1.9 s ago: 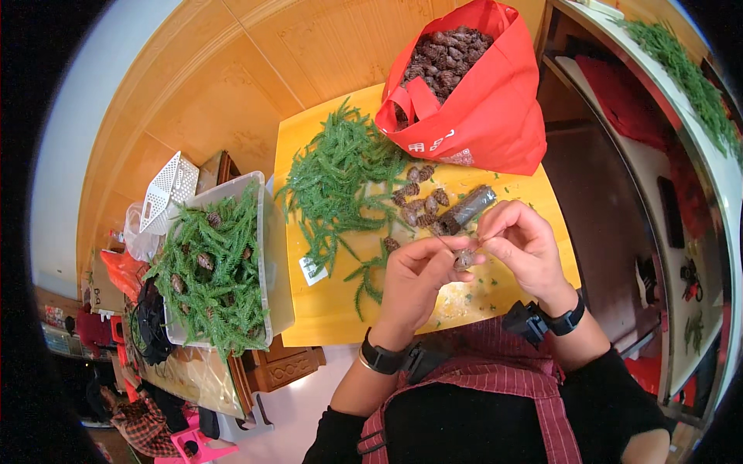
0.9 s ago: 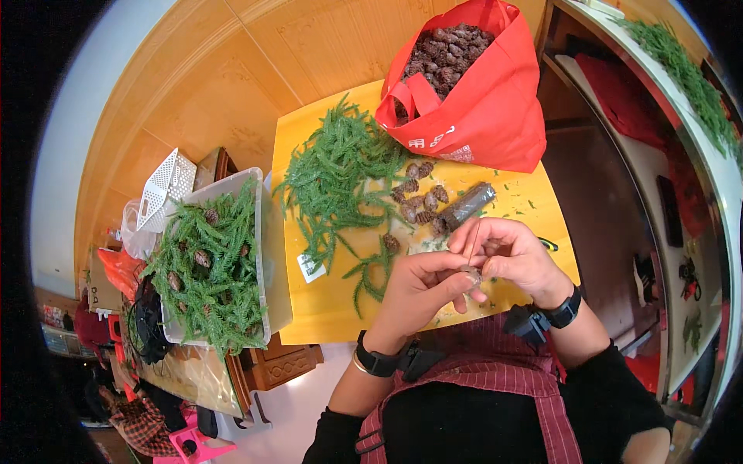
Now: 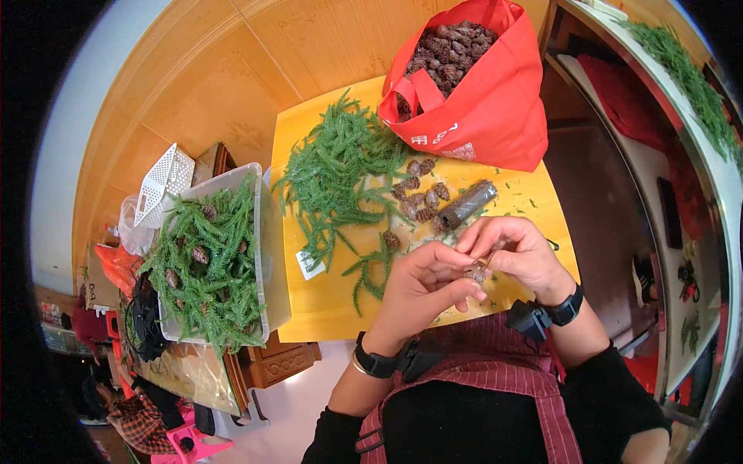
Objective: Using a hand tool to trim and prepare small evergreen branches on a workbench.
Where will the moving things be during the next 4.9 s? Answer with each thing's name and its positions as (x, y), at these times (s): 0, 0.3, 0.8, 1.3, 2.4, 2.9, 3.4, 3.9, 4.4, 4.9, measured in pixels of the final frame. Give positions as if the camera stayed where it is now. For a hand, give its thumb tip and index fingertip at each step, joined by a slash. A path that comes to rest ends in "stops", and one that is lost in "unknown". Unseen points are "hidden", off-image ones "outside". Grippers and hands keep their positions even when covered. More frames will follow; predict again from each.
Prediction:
small pine cone with wire: (475, 274) (472, 271) (471, 270) (461, 255) (452, 255) (454, 257) (456, 246) (463, 243) (464, 233) (439, 236)
yellow and black pliers: (551, 245) (551, 245) (551, 245) (551, 245) (523, 259) (523, 262) (519, 261) (523, 260) (524, 256) (525, 251)
left hand: (470, 285)/(469, 262) (472, 285)/(471, 263) (474, 281)/(469, 257) (465, 270)/(457, 243) (456, 268)/(447, 238) (453, 263)/(448, 233) (453, 254)/(450, 235) (454, 253)/(452, 235) (456, 247)/(455, 237) (446, 249)/(429, 221)
right hand: (489, 264)/(477, 255) (487, 263)/(482, 256) (485, 262)/(489, 259) (498, 250)/(495, 216) (535, 290)/(540, 273) (529, 287)/(546, 280) (528, 284)/(543, 279) (528, 285)/(541, 281) (533, 286)/(541, 279) (541, 279)/(546, 267)

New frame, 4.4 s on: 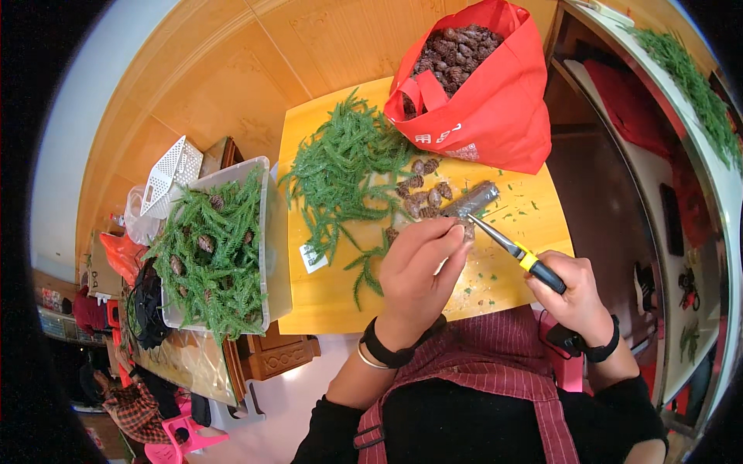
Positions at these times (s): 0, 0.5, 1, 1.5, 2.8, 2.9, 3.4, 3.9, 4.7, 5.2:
small pine cone with wire: (463, 230) (439, 232) (476, 265) (471, 264) (458, 281) (459, 280) (474, 283) (475, 293) (478, 291) (482, 294)
small evergreen sprig: (366, 266) (366, 266) (366, 266) (386, 270) (439, 244) (434, 241) (438, 252) (442, 258) (455, 259) (454, 259)
left hand: (455, 243)/(453, 233) (445, 245)/(429, 217) (478, 278)/(470, 252) (372, 259)/(367, 236) (439, 271)/(428, 238) (438, 271)/(425, 243) (433, 268)/(424, 254) (437, 275)/(430, 257) (440, 276)/(436, 251) (446, 274)/(433, 250)
right hand: (531, 285)/(539, 279) (540, 280)/(545, 268) (494, 266)/(483, 243) (481, 258)/(468, 245) (464, 296)/(450, 254) (465, 294)/(451, 253) (479, 287)/(467, 269) (474, 298)/(463, 284) (475, 295)/(467, 284) (481, 297)/(472, 288)

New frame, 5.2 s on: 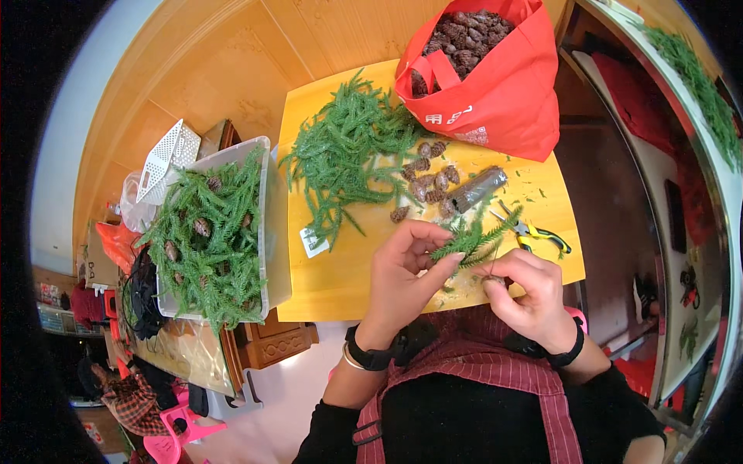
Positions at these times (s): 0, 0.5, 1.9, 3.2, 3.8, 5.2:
small pine cone with wire: (495, 281) (493, 279) (482, 262) (488, 267) hidden hidden
small evergreen sprig: (469, 242) (473, 243) (477, 242) (481, 252) (477, 269) (467, 280)
left hand: (457, 259)/(444, 233) (463, 263)/(447, 232) (461, 264)/(459, 250) (477, 276)/(472, 257) (470, 284)/(467, 267) (476, 288)/(470, 282)
right hand: (493, 284)/(484, 274) (491, 280)/(485, 271) (480, 272)/(496, 256) (491, 273)/(496, 262) (500, 271)/(493, 253) (493, 277)/(501, 272)

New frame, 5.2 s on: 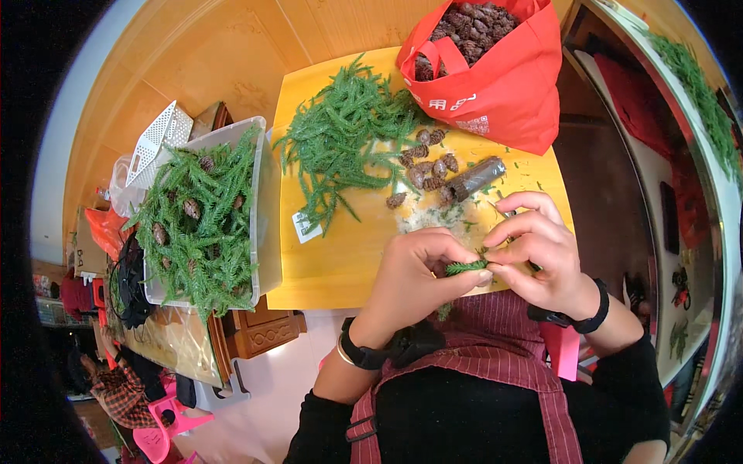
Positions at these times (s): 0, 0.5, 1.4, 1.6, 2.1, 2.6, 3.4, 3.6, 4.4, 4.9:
small pine cone with wire: hidden (486, 296) (481, 282) (481, 288) (466, 319) (467, 322) hidden hidden (465, 279) (461, 279)
yellow and black pliers: (504, 213) (504, 213) (523, 227) (525, 229) (550, 270) (541, 275) (535, 239) (530, 244) (543, 253) (547, 260)
small evergreen sprig: (468, 268) (474, 280) (493, 267) (493, 271) (483, 306) (483, 314) (458, 228) (462, 210) (476, 265) (477, 272)
left hand: (477, 276)/(470, 270) (484, 292)/(478, 280) (474, 281)/(478, 263) (471, 288)/(476, 267) (461, 317)/(468, 294) (463, 321)/(469, 298) (466, 239)/(457, 231) (463, 223)/(455, 216) (463, 274)/(468, 253) (460, 275)/(465, 245)
right hand: (495, 265)/(504, 260) (514, 278)/(505, 273) (529, 258)/(545, 222) (533, 257)/(543, 233) (567, 300)/(573, 280) (558, 306)/(570, 281) (541, 270)/(563, 263) (538, 276)/(550, 268) (558, 291)/(563, 266) (563, 301)/(570, 278)

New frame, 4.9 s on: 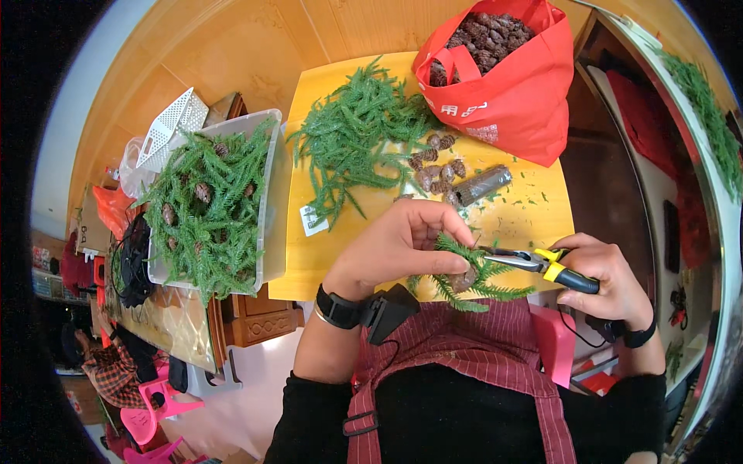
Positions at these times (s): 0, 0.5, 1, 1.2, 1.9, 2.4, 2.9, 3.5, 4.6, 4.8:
small pine cone with wire: (461, 278) (467, 296) (458, 305) (457, 306) (461, 278) (461, 301) (464, 303) (467, 306) (467, 286) (467, 282)
small evergreen sprig: (477, 273) (483, 292) (478, 303) (478, 303) (475, 267) (481, 298) (468, 245) (489, 303) (466, 233) (481, 274)
left hand: (461, 275)/(468, 246) (462, 286)/(467, 259) (461, 295)/(463, 276) (461, 294)/(461, 275) (465, 267)/(468, 247) (464, 294)/(474, 273) (465, 250)/(465, 235) (476, 298)/(482, 280) (475, 250)/(478, 237) (477, 269)/(481, 255)
right hand: (559, 309)/(568, 287) (550, 309)/(562, 285) (547, 310)/(557, 286) (545, 308)/(558, 285) (543, 299)/(558, 273) (545, 308)/(556, 285) (542, 296)/(563, 277) (547, 312)/(562, 289) (541, 296)/(564, 282) (542, 299)/(561, 279)

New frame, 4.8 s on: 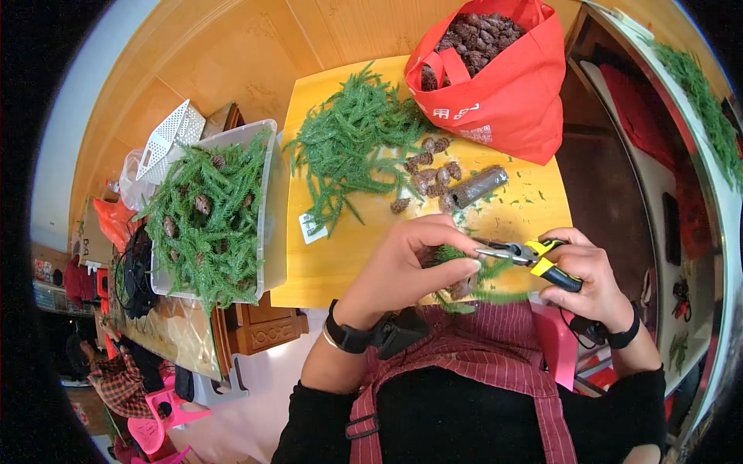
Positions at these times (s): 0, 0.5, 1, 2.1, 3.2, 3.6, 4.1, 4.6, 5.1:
small pine cone with wire: (462, 285) (457, 309) (460, 287) (469, 266) (462, 260) hidden hidden hidden hidden
yellow and black pliers: (535, 256) (536, 272) (532, 258) (539, 255) (542, 257) (550, 271) (558, 293) (560, 279) (581, 300)
small evergreen sprig: (476, 276) (477, 308) (475, 278) (472, 253) (466, 248) (477, 250) (480, 258) (466, 248) (459, 255)
left hand: (472, 272)/(475, 258) (472, 295)/(475, 281) (469, 273)/(473, 262) (468, 255)/(471, 240) (462, 256)/(465, 240) (465, 270)/(474, 252) (476, 300)/(485, 281) (468, 276)/(472, 262) (457, 281)/(457, 265)
right hand: (539, 299)/(558, 278) (542, 310)/(550, 286) (536, 303)/(547, 278) (540, 300)/(550, 272) (545, 297)/(575, 277) (564, 306)/(582, 284) (586, 309)/(586, 304) (601, 308)/(579, 324) (610, 329)/(595, 327)

